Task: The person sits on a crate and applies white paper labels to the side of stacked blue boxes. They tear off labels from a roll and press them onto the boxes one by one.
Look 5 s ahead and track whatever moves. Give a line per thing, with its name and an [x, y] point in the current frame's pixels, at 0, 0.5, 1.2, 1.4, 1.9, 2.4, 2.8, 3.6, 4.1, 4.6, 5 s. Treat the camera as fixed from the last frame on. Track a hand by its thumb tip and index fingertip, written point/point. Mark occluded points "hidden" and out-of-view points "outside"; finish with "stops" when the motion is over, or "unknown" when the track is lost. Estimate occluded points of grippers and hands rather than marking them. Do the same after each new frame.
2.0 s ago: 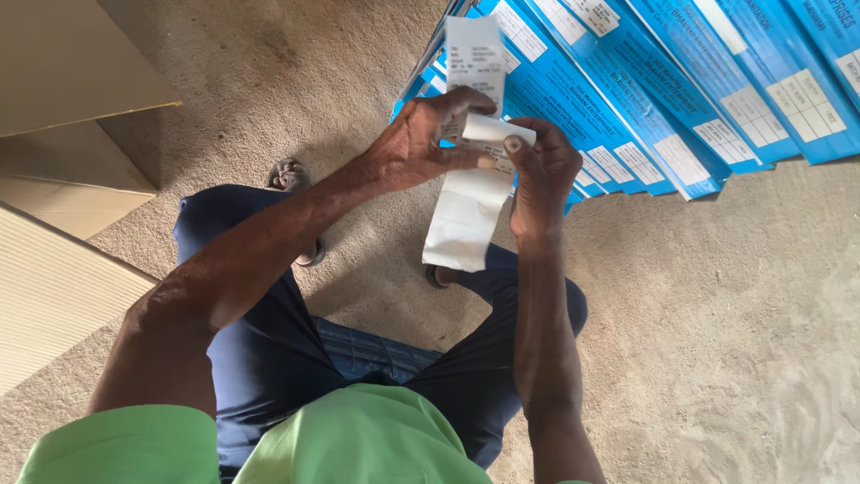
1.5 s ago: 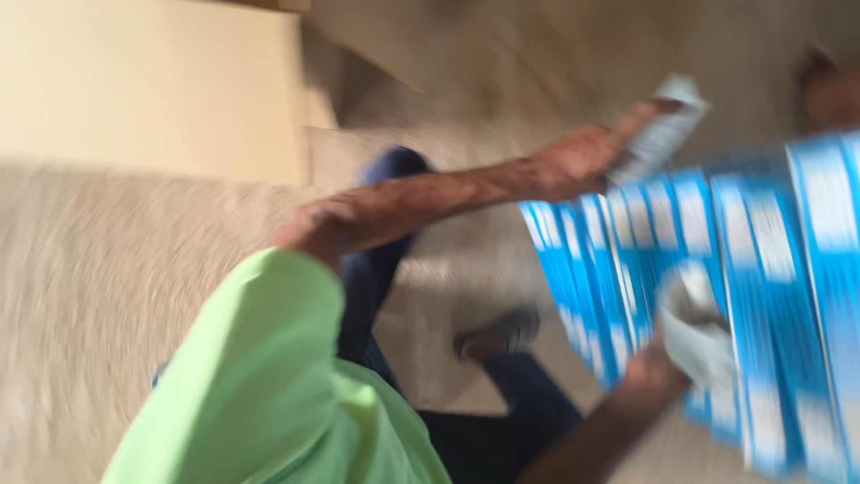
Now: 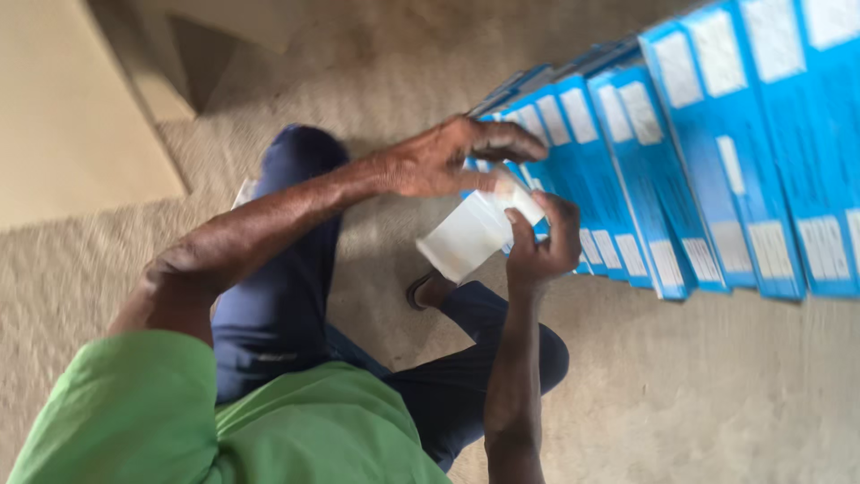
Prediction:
white label roll with trailing backing paper: [490, 218] [561, 201] [551, 193] [549, 192] [546, 194] [540, 200] [535, 207] [554, 146] [543, 159] [538, 165] [539, 165]
white printed label: hidden hidden hidden [553, 179] [550, 182] [547, 184] [540, 188] outside outside outside outside
left hand: [508, 194]/[542, 150] [570, 193]/[576, 173] [569, 158]/[562, 164] [567, 156]/[552, 168] [565, 156]/[553, 167] [559, 150]/[551, 168] [558, 154]/[543, 174] [554, 149]/[553, 130] [552, 159]/[553, 138] [552, 164]/[557, 140] [554, 166]/[563, 136]
right hand: [512, 206]/[536, 196] [577, 201]/[597, 176] [564, 211]/[593, 193] [567, 210]/[585, 195] [562, 209]/[577, 202] [557, 211]/[574, 201] [555, 214]/[566, 215] outside outside outside outside

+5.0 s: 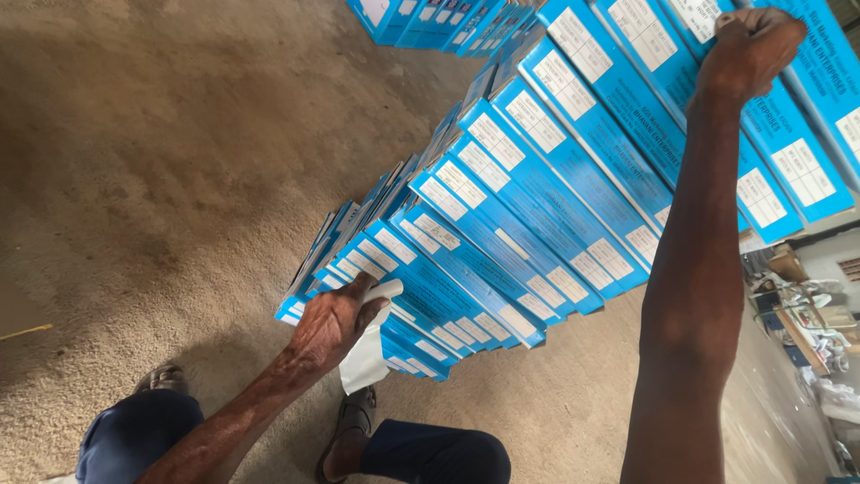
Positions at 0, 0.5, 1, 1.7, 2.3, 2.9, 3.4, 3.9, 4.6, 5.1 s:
white label roll with trailing backing paper: [375, 307] [377, 305] [376, 303] [379, 302] [380, 305] [379, 303] [375, 268] [381, 304] [395, 310] [381, 293]
left hand: [386, 302]/[379, 273] [386, 301]/[379, 283] [386, 302]/[378, 286] [387, 303]/[381, 282] [386, 303]/[378, 285] [385, 302]/[377, 283] [374, 260]/[363, 246] [386, 281]/[379, 278] [394, 294]/[394, 273] [365, 261]/[373, 260]
right hand: [729, 26]/[755, 23] [752, 9]/[781, 10] outside outside/[820, 3] [696, 33]/[761, 11] [647, 38]/[707, 13] [591, 130]/[613, 111] [392, 289]/[402, 253] [406, 291]/[403, 274] [396, 306]/[412, 276]

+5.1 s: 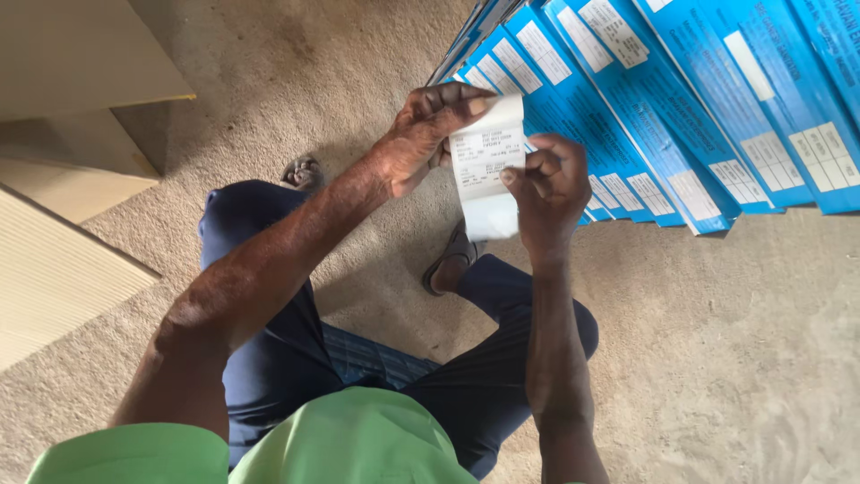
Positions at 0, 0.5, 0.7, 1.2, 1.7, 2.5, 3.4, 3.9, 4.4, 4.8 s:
white label roll with trailing backing paper: [489, 151] [480, 161] [479, 162] [462, 169] [458, 163] [462, 111] [459, 118] stops
white printed label: [486, 142] [481, 136] [478, 140] [469, 147] [463, 136] outside outside outside outside outside
left hand: [478, 104]/[491, 108] [467, 96]/[490, 83] [459, 97]/[487, 76] [466, 105]/[485, 87] [463, 100]/[470, 88] [468, 97]/[464, 71] [470, 101]/[467, 74] [470, 103]/[467, 82] stops
right hand: [503, 172]/[534, 139] [505, 163]/[519, 135] [507, 161]/[516, 140] [496, 169]/[502, 159] [490, 168]/[490, 164] outside outside outside outside outside

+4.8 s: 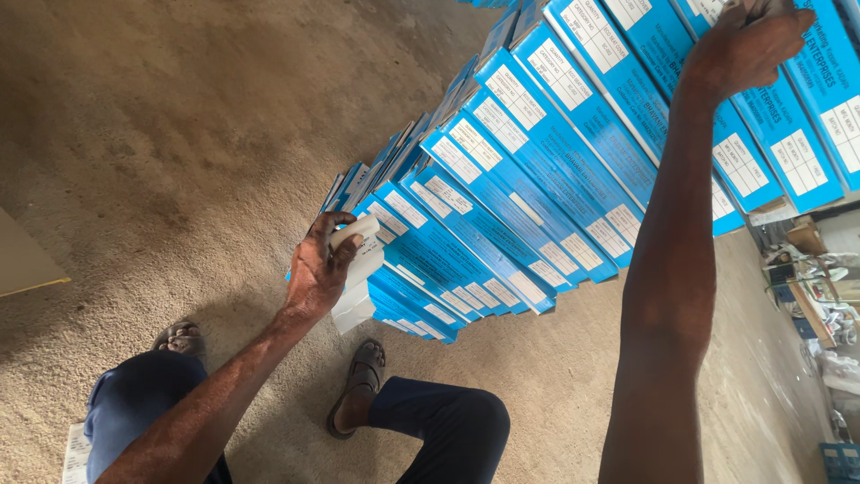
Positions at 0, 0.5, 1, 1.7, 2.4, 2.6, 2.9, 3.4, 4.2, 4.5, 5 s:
white label roll with trailing backing paper: [359, 251] [357, 251] [359, 251] [368, 218] [382, 274] [393, 268] [393, 277] [375, 256] [376, 273] [372, 274] [362, 244]
white printed label: [712, 7] outside stops
white printed label: hidden hidden hidden hidden hidden hidden hidden [375, 251] [375, 269] [372, 265] [379, 271]
left hand: [359, 236]/[353, 222] [357, 236]/[349, 218] [359, 239]/[351, 221] [362, 216]/[355, 200] [387, 254]/[384, 257] [397, 266]/[397, 239] [393, 259]/[392, 242] [360, 234]/[368, 232] [362, 242]/[373, 240] [361, 237]/[373, 238] [344, 218]/[349, 217]
right hand: outside/[759, 7] [735, 4]/[785, 14] [612, 10]/outside [565, 156]/[577, 135] [394, 266]/[400, 242] [405, 255]/[405, 244] [403, 263]/[407, 236] [398, 269]/[404, 243] [401, 274]/[401, 272] [396, 276]/[397, 275] [392, 284]/[401, 287]

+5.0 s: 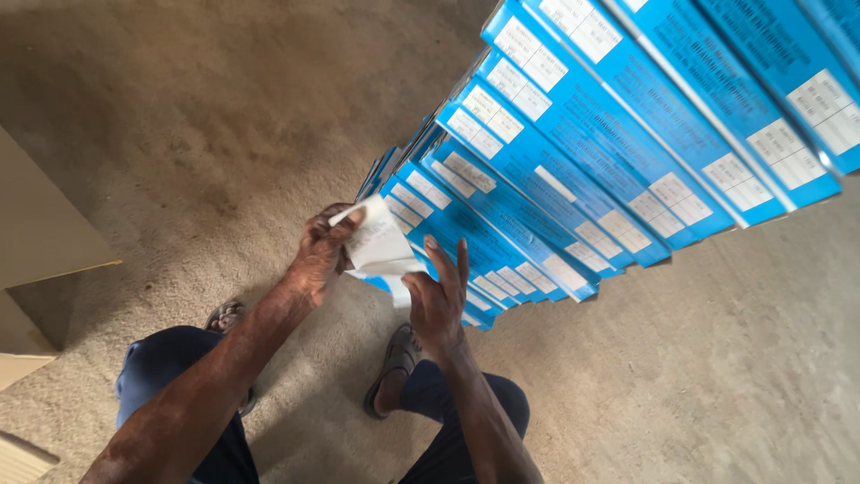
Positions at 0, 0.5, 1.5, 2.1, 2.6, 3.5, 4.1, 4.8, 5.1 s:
white printed label: [392, 266] [657, 43] outside outside outside stops
left hand: [356, 213]/[365, 213] [376, 231]/[372, 220] [378, 232]/[372, 224] [378, 234]/[374, 223] [377, 233]/[374, 223] [377, 231]/[373, 224] [380, 235]/[376, 226] [379, 239]/[374, 231] [370, 215]/[370, 213]
right hand: [404, 279]/[412, 283] [714, 73]/[704, 83] outside outside outside outside [585, 3]/outside [595, 33]/outside [529, 169]/[535, 146]

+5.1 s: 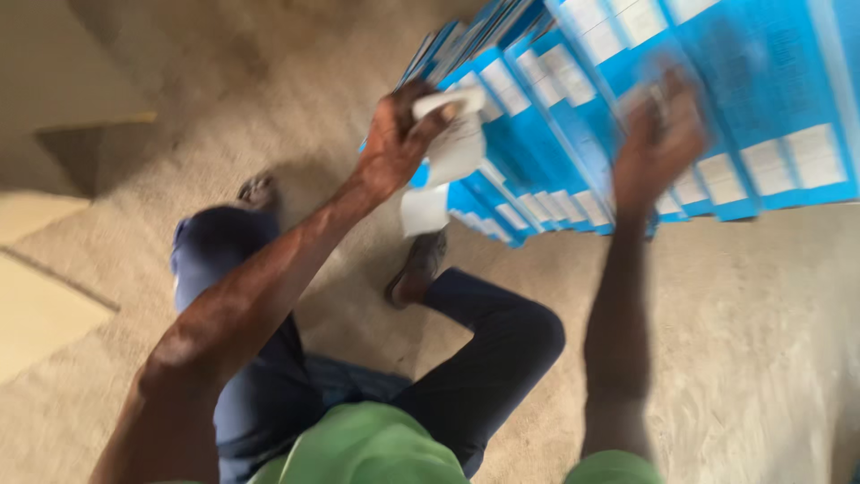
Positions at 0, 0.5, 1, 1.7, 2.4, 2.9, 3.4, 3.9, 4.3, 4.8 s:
white label roll with trailing backing paper: [451, 134] [465, 179] [463, 172] [451, 157] [448, 177] [425, 115] [457, 151] [458, 153] stops
white printed label: hidden hidden [464, 155] [451, 152] [449, 161] [492, 188] [823, 22] outside outside outside
left hand: [448, 115]/[443, 112] [481, 159]/[472, 158] [475, 149]/[470, 135] [445, 118]/[451, 130] [446, 130]/[452, 132] [421, 89]/[415, 87] [464, 155]/[462, 137] [461, 160]/[461, 138] [461, 160]/[458, 145] [464, 164]/[457, 147]
right hand: [649, 93]/[662, 65] [477, 169]/[488, 139] [482, 180]/[500, 140] [475, 179]/[491, 152] [468, 183]/[476, 174] [565, 201]/[595, 188] [835, 61]/[841, 60] outside outside outside

